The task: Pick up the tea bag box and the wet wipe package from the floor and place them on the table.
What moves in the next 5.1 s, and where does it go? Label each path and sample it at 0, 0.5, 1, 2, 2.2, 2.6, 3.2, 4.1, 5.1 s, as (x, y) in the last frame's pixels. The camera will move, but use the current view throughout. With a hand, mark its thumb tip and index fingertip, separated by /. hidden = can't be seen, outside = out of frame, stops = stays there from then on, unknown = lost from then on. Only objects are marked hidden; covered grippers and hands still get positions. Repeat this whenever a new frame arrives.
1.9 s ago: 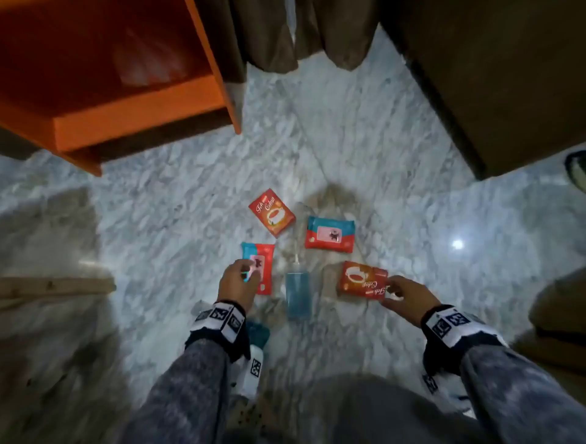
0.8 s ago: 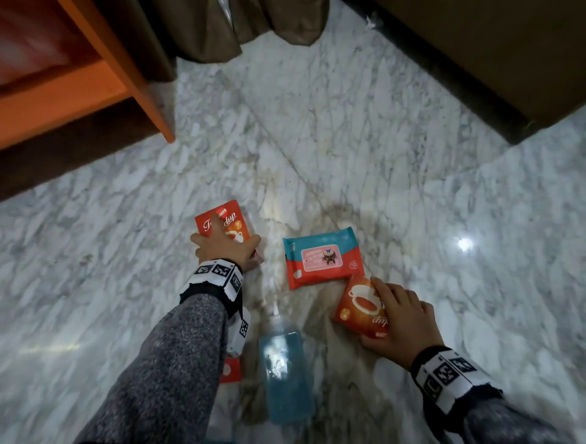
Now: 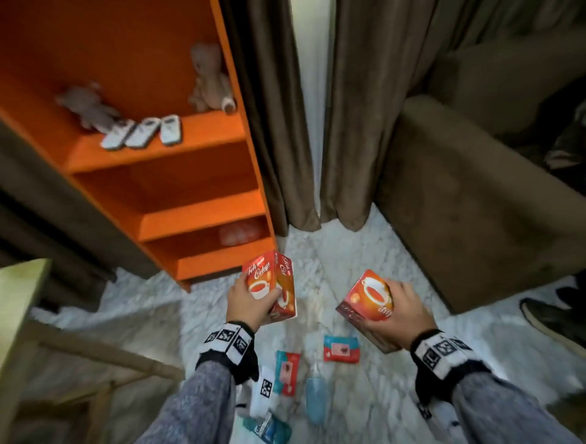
red tea bag box: (271, 286) outside hidden outside outside outside outside stops
red tea bag box: (370, 308) (235, 274) outside outside outside outside outside stops
left hand: (282, 289)/(251, 272) outside unknown
right hand: (359, 320)/(377, 283) (212, 319)/(227, 218) outside outside outside outside outside outside/(12, 326) (353, 336)/(351, 333)

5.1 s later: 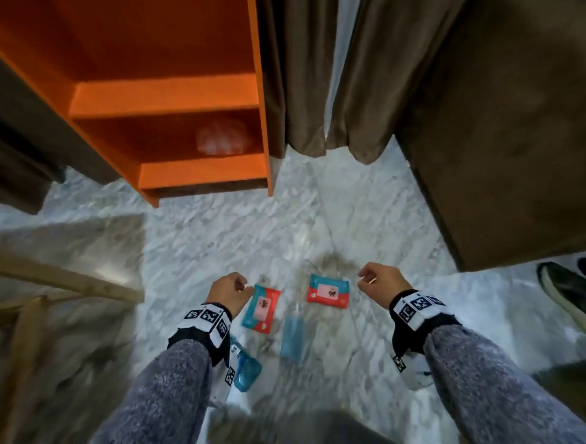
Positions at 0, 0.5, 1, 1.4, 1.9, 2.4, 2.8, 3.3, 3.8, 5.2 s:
red and teal wet wipe pack: (262, 308) (266, 309) (266, 309) (273, 310) (260, 298) outside hidden hidden hidden outside
red and teal wet wipe pack: (328, 291) (322, 293) (322, 296) (324, 303) (321, 285) (258, 15) hidden hidden hidden outside
left hand: (251, 289)/(246, 287) (264, 311)/(252, 300) (267, 308)/(254, 292) (273, 308)/(262, 290) (259, 288)/(251, 272) outside unknown
right hand: (361, 284)/(358, 279) (315, 301)/(327, 286) (315, 305)/(328, 280) (320, 301)/(328, 284) (319, 275)/(321, 260) (238, 8)/outside unknown

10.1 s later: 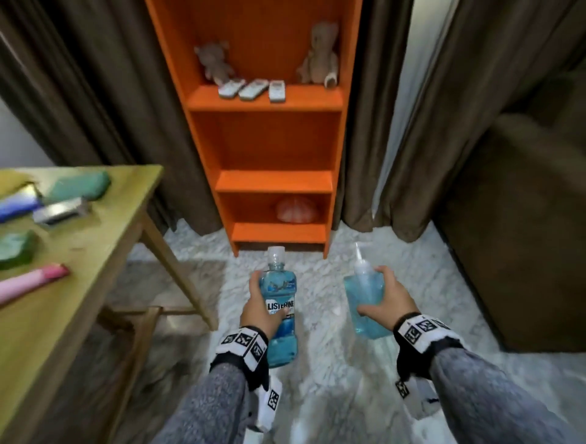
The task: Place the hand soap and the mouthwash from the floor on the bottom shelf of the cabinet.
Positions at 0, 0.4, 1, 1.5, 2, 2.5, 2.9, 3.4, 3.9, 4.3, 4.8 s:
blue Listerine mouthwash bottle: (278, 309) (87, 180) hidden hidden hidden hidden hidden hidden hidden hidden hidden
clear blue hand soap pump bottle: (367, 300) (274, 105) hidden hidden hidden hidden hidden hidden hidden hidden hidden
left hand: (286, 310)/(261, 272) (134, 190)/(30, 112) unknown
right hand: (358, 310)/(373, 273) (267, 145)/(272, 74) unknown

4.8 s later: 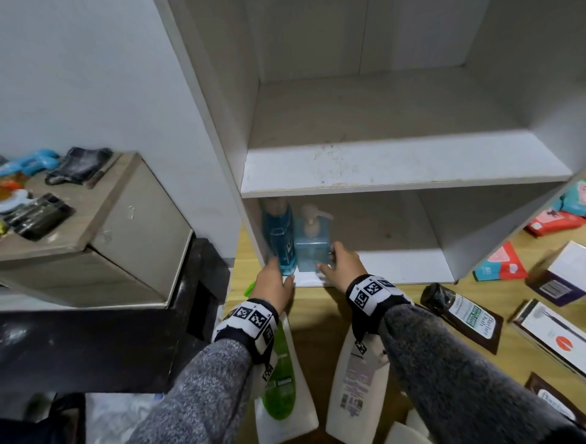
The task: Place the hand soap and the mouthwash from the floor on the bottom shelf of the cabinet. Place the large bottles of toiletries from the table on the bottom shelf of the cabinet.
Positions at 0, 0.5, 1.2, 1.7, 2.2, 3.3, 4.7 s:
blue Listerine mouthwash bottle: (279, 236) (279, 234) (278, 230) stops
clear blue hand soap pump bottle: (313, 242) (312, 241) (309, 233) (309, 232) (309, 228) stops
white bottle with green pump: (283, 385) (283, 385) (283, 385) (283, 385) (283, 385) (279, 378) (347, 288)
white lotion pump bottle: (358, 386) (358, 386) (358, 386) (358, 386) (358, 386) (360, 356) (385, 278)
left hand: (291, 275)/(281, 260) (302, 290)/(291, 259) (296, 272)/(290, 249) (285, 250)/(279, 250) (285, 243)/(278, 249) (292, 340)/(262, 311) (361, 292)/(329, 241)
right hand: (318, 264)/(326, 253) (322, 282)/(314, 264) (317, 266)/(318, 262) (320, 247)/(326, 242) (319, 244)/(323, 243) (345, 358)/(379, 324) (383, 295)/(410, 269)

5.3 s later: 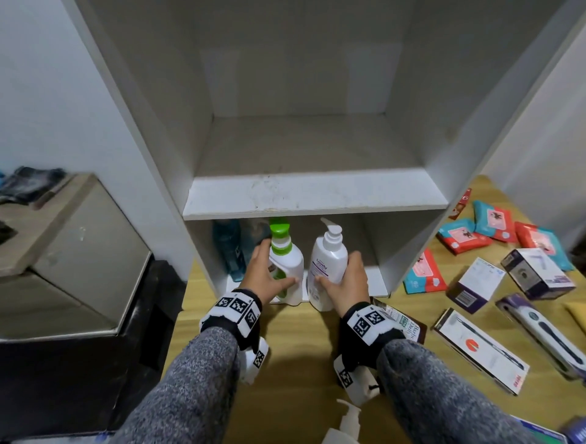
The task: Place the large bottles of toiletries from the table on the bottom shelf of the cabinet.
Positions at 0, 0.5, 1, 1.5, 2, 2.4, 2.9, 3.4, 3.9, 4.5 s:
white bottle with green pump: (285, 267) (286, 265) (290, 261) (289, 260) (290, 249) stops
white lotion pump bottle: (327, 268) (320, 264) (321, 264) (317, 256) (317, 249) (314, 244) stops
white lotion pump bottle: (342, 432) (342, 432) (342, 432) (342, 432) (342, 432) (342, 432) (342, 432) (342, 432) outside outside
left hand: (297, 279)/(278, 241) (296, 275)/(271, 240) (299, 273)/(272, 249) (293, 287)/(274, 258) (292, 277)/(277, 260) (290, 265)/(280, 263) (290, 272)/(282, 267) (258, 357)/(258, 351) outside outside
right hand: (318, 278)/(342, 266) (312, 277)/(330, 260) (317, 292)/(328, 260) (312, 282)/(325, 252) (316, 278)/(324, 259) (311, 263)/(321, 257) (316, 267)/(322, 261) (336, 343)/(335, 338) outside outside

